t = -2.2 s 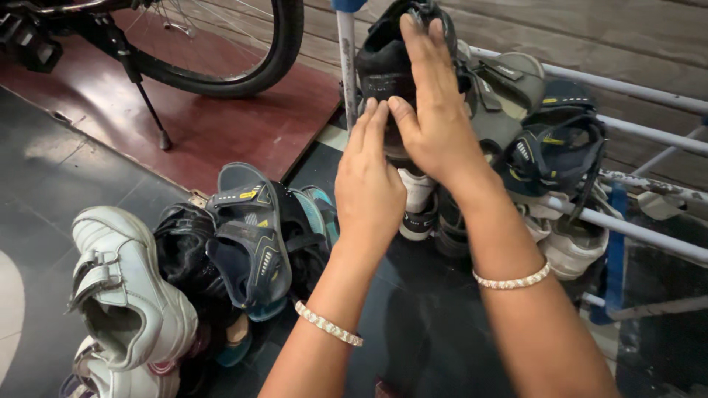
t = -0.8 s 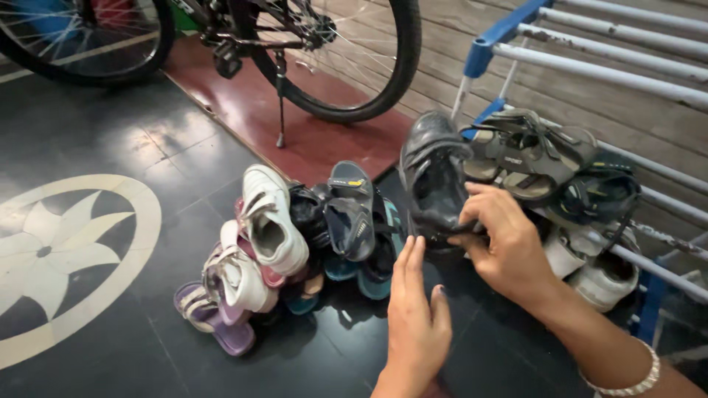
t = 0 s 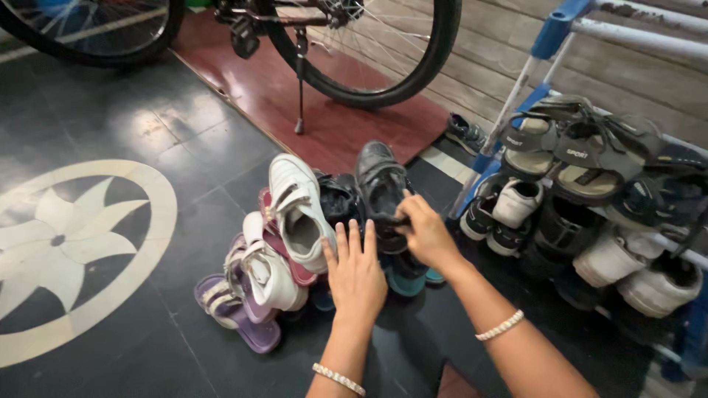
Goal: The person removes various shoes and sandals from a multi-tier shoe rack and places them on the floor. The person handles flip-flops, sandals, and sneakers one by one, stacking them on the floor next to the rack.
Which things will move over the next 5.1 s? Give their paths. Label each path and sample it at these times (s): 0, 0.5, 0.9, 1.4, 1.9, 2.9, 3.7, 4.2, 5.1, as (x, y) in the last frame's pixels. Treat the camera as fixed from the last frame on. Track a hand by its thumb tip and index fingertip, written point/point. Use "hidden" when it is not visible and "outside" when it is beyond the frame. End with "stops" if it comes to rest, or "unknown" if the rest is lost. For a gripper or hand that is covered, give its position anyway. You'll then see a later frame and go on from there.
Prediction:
navy sandal with yellow accents: (662, 190) (662, 190) (662, 190) (662, 190) (676, 204) (702, 209) (376, 197) (339, 202) (348, 205)
left hand: (369, 262)/(365, 221) (376, 271)/(365, 227) (465, 272)/(460, 218) (639, 275)/(646, 214) (656, 281)/(636, 225) (648, 266)/(629, 211) (378, 286)/(353, 246) (351, 299)/(321, 255) (456, 289)/(440, 231)
right hand: (402, 228)/(402, 215) (396, 247)/(391, 205) (468, 247)/(460, 207) (638, 225)/(656, 194) (658, 220)/(661, 213) (700, 219)/outside (399, 235)/(400, 225) (354, 248)/(349, 235) (455, 246)/(448, 201)

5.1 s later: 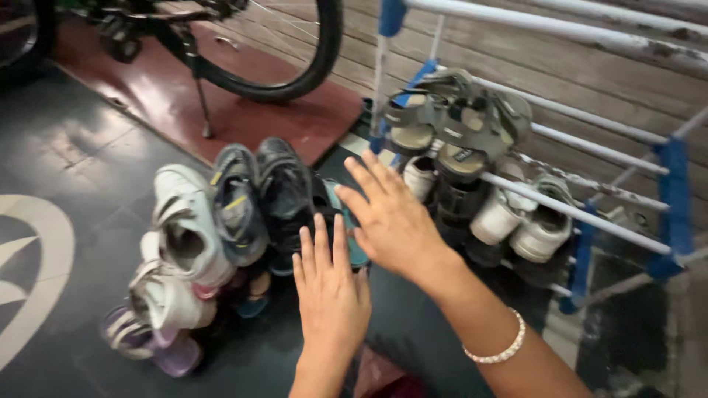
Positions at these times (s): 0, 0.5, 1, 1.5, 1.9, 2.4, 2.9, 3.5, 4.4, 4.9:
grey sport sandal: (482, 133) (482, 133) (498, 139) (506, 126) (490, 113) (434, 149) (327, 125) (103, 315) (158, 338) (128, 327)
left hand: (363, 272)/(336, 219) (489, 211)/(469, 160) (512, 211)/(497, 170) (518, 191)/(493, 153) (472, 177)/(438, 145) (403, 236)/(377, 197) (327, 265)/(280, 215) (133, 382)/(113, 384) (214, 355)/(184, 393) (288, 315)/(226, 295)
right hand: (356, 231)/(340, 186) (484, 168)/(509, 126) (496, 171)/(516, 142) (509, 144)/(529, 131) (499, 137)/(522, 126) (454, 195)/(483, 178) (348, 227)/(370, 193) (128, 360)/(96, 344) (175, 366)/(149, 338) (302, 307)/(268, 267)

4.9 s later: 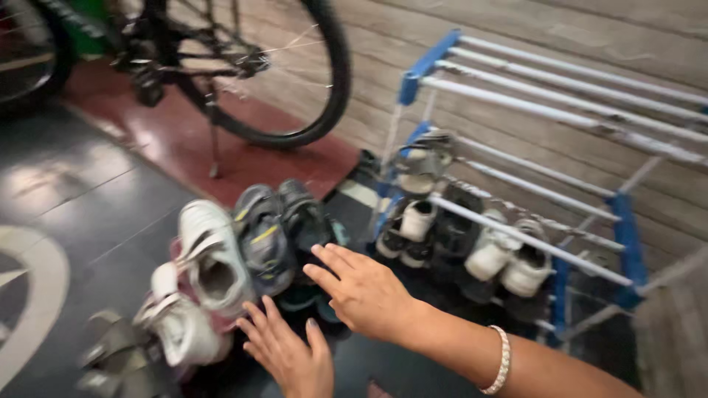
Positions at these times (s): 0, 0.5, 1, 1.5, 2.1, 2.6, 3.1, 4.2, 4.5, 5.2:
grey sport sandal: (424, 160) (424, 160) (424, 160) (448, 156) (461, 150) (429, 171) (326, 204) (180, 300) (173, 310) (160, 299)
left hand: (313, 318)/(262, 295) (432, 280)/(407, 240) (431, 184)/(412, 182) (430, 187)/(430, 188) (447, 202)/(435, 197) (422, 239)/(399, 221) (323, 275)/(300, 260) (152, 357)/(142, 346) (151, 354)/(138, 348) (189, 318)/(145, 315)
right hand: (335, 302)/(310, 264) (444, 256)/(437, 220) (442, 196)/(449, 175) (448, 202)/(455, 182) (456, 190)/(462, 176) (441, 228)/(444, 197) (361, 269)/(358, 222) (212, 324)/(215, 293) (201, 339)/(205, 304) (229, 317)/(205, 270)

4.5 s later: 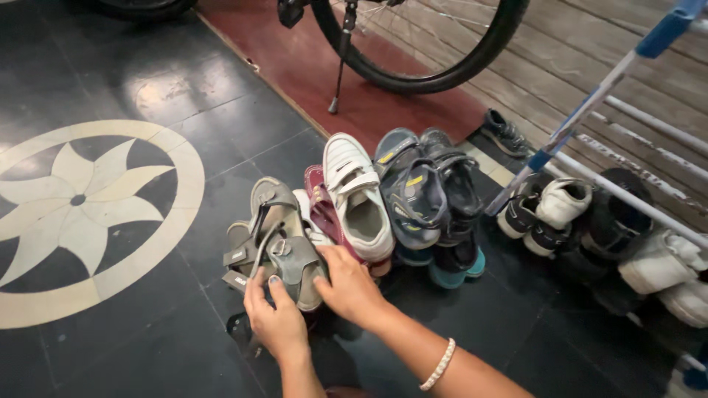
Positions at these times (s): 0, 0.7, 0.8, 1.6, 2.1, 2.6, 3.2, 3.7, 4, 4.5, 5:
grey sport sandal: (284, 243) (278, 229) (286, 228) stops
black lace-up leather shoe: (615, 212) (615, 212) (615, 212) (615, 212) (615, 212) (616, 215) (623, 229) (629, 242) (655, 243) (620, 161) (360, 198)
left hand: (269, 281)/(255, 271) (314, 257)/(274, 243) (337, 252)/(297, 233) (614, 265)/(609, 223) (598, 265)/(599, 232) (587, 271)/(585, 229) (596, 282)/(588, 230) (590, 300)/(582, 239) (610, 322)/(618, 255) (632, 286)/(635, 207) (329, 271)/(305, 249)
right hand: (316, 280)/(321, 246) (382, 272)/(372, 216) (422, 266)/(416, 207) (618, 264)/(634, 222) (614, 254)/(617, 227) (599, 249)/(603, 240) (601, 259)/(608, 253) (603, 284)/(606, 279) (644, 322)/(645, 303) (651, 286)/(661, 252) (428, 285)/(410, 268)

